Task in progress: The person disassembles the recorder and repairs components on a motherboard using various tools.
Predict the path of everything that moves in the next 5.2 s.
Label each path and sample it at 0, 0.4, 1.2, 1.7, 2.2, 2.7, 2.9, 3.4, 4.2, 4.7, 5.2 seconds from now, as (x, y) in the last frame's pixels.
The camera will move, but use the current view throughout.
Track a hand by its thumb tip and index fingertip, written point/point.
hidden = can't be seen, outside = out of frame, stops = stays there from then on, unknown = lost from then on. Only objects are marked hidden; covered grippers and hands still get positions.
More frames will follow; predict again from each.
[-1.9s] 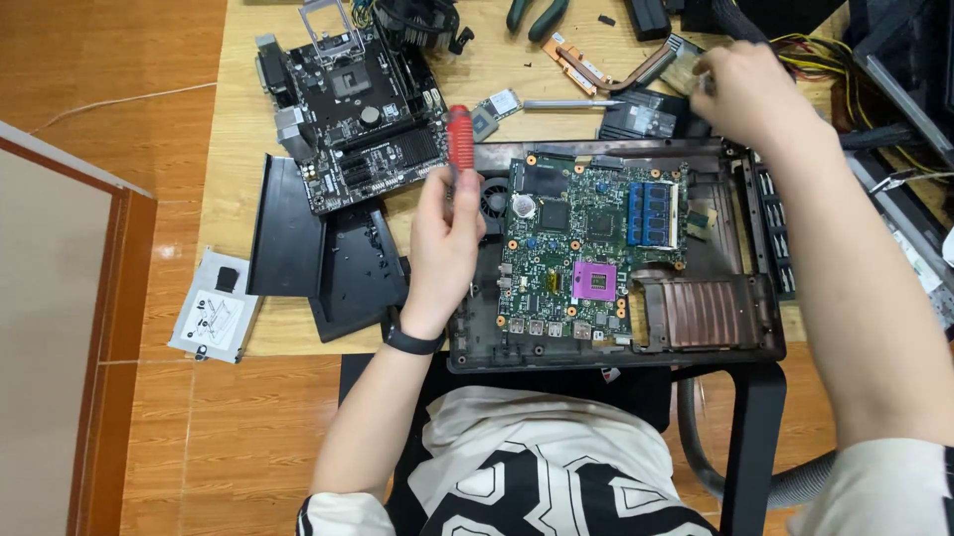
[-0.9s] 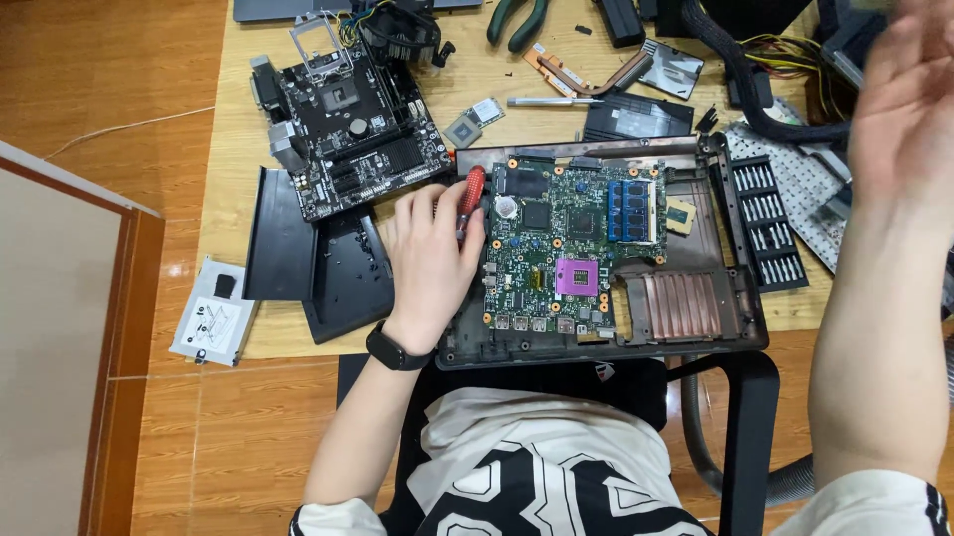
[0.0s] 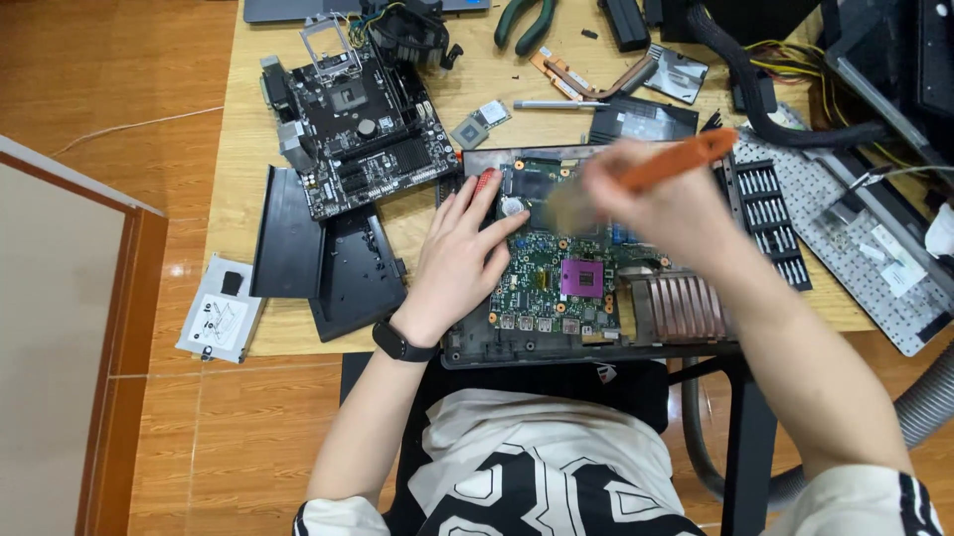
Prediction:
orange-handled paintbrush: (638, 176) (591, 223) (646, 160) (590, 224) (620, 162) (627, 202) (629, 194) (686, 157) (638, 153) (667, 121) (829, 132)
left hand: (501, 245)/(523, 215) (503, 245)/(526, 216) (504, 244)/(527, 218) (503, 245)/(527, 223) (503, 244)/(525, 222) (499, 242)/(524, 218) (500, 244)/(524, 220) (497, 243)/(523, 222) (496, 245)/(520, 222) (496, 245)/(521, 222) (479, 240)/(511, 200)
right hand: (582, 193)/(583, 179) (563, 222)/(555, 212) (592, 175)/(591, 158) (555, 226)/(554, 214) (585, 161)/(584, 170) (579, 206)/(566, 200) (606, 184)/(609, 182) (641, 151)/(651, 158) (593, 187)/(596, 178) (639, 121)/(651, 112) (795, 146)/(833, 158)

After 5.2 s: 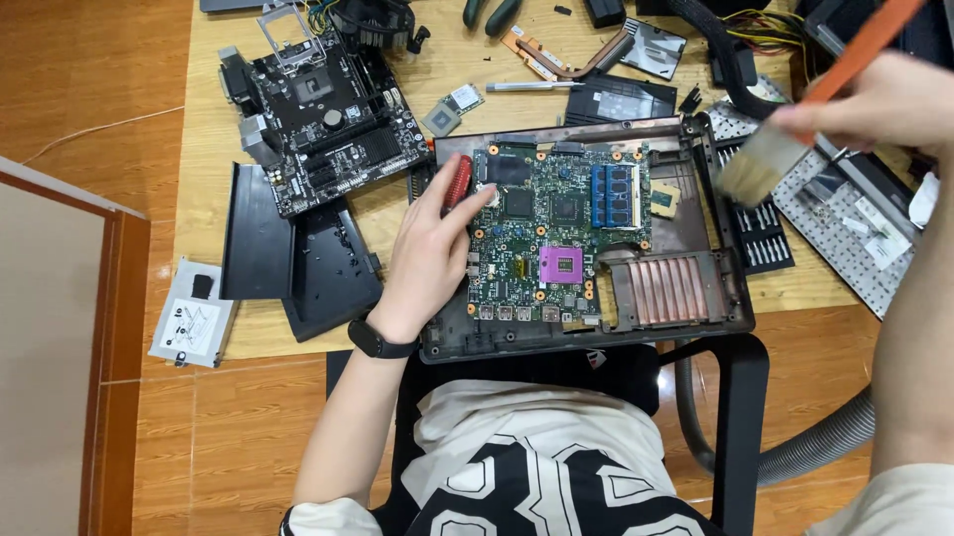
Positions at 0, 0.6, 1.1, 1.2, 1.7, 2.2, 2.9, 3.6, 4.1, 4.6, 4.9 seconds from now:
red-handled screwdriver: (456, 188) (450, 200) (423, 184) (419, 167) (448, 173) (465, 176) (441, 170) (463, 181) stops
orange-handled paintbrush: (812, 107) (759, 124) stops
silver precision knife: (531, 86) (530, 92) (572, 47) (636, 44) (628, 186) (629, 184) (618, 201) stops
left hand: (458, 231)/(489, 189) (462, 218)/(438, 181) (429, 202)/(407, 165) (419, 194)/(396, 152) (464, 187)/(438, 149) (483, 191)/(455, 132) (456, 180)/(418, 129) (479, 191)/(450, 156) (485, 194)/(458, 159) stops
right hand: (779, 123)/(818, 134) (560, 101)/(558, 82) (573, 79)/(574, 67) (604, 85)/(605, 74) (592, 204)/(591, 199) (590, 200)/(583, 194) (577, 219)/(573, 207) (576, 210)/(573, 205) stops

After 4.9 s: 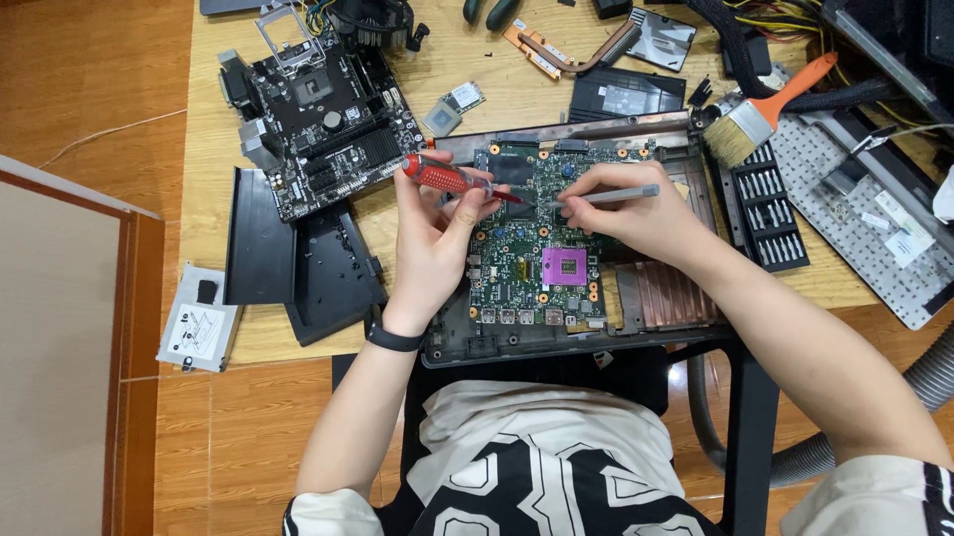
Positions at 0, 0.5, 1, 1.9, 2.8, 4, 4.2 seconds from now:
red-handled screwdriver: (461, 180) (459, 183) (459, 183) (461, 183) (425, 157) (527, 110) (516, 101)
silver precision knife: (605, 197) (602, 198) (602, 198) (603, 202) (611, 199) (680, 115) (670, 145)
left hand: (475, 192)/(448, 157) (474, 193)/(447, 159) (474, 194)/(447, 160) (475, 195)/(446, 160) (448, 169)/(417, 142) (520, 116)/(522, 88) (532, 136)/(538, 106)
right hand: (571, 206)/(565, 203) (570, 206)/(565, 205) (571, 206)/(566, 204) (569, 207)/(566, 206) (575, 201)/(570, 202) (655, 119)/(653, 109) (639, 144)/(639, 133)

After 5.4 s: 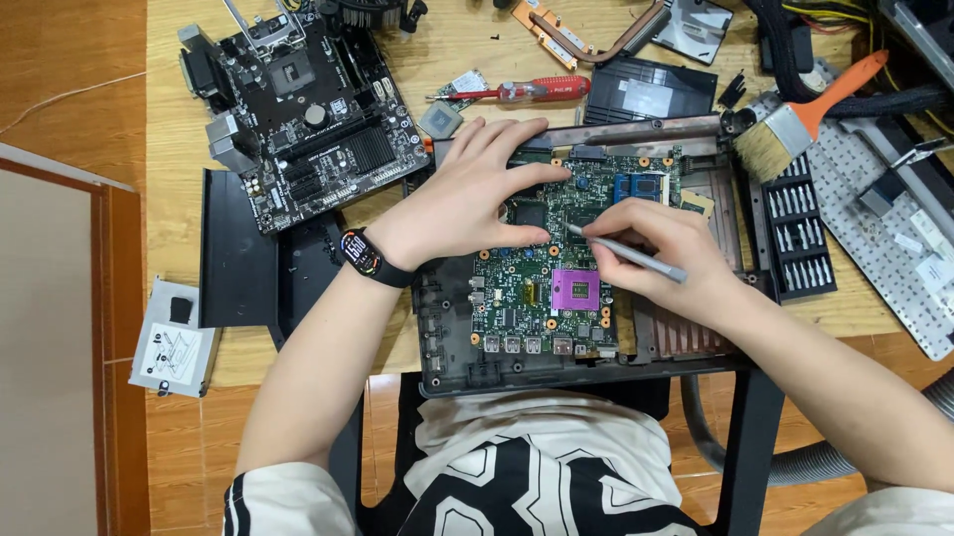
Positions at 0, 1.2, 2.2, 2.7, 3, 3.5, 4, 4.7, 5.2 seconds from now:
silver precision knife: (628, 253) (610, 251) stops

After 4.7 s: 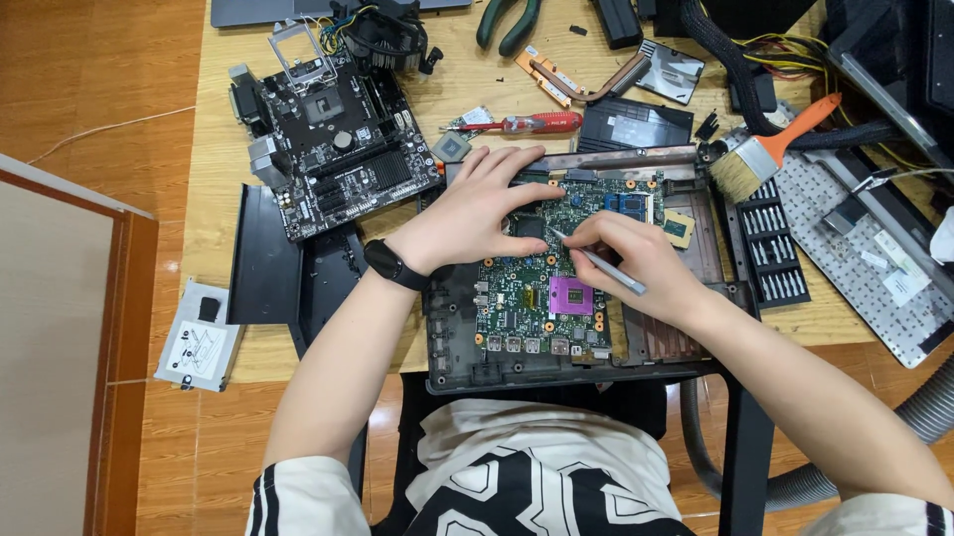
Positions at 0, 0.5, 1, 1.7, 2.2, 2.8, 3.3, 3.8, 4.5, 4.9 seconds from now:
silver precision knife: (599, 262) (602, 261) (615, 287) (602, 181) (617, 185) (626, 251) (616, 254) (615, 249) (618, 241) (617, 241)
left hand: (542, 252)/(561, 193) (542, 252)/(560, 193) (541, 252)/(559, 193) (552, 229)/(546, 224) (545, 233)/(545, 227) (537, 217)/(551, 180) stops
right hand: (574, 262)/(572, 246) (575, 261)/(576, 245) (589, 287)/(589, 265) (579, 202)/(571, 194) (596, 200)/(591, 194) (595, 249)/(599, 243) (580, 264)/(576, 247) (582, 257)/(575, 245) stops

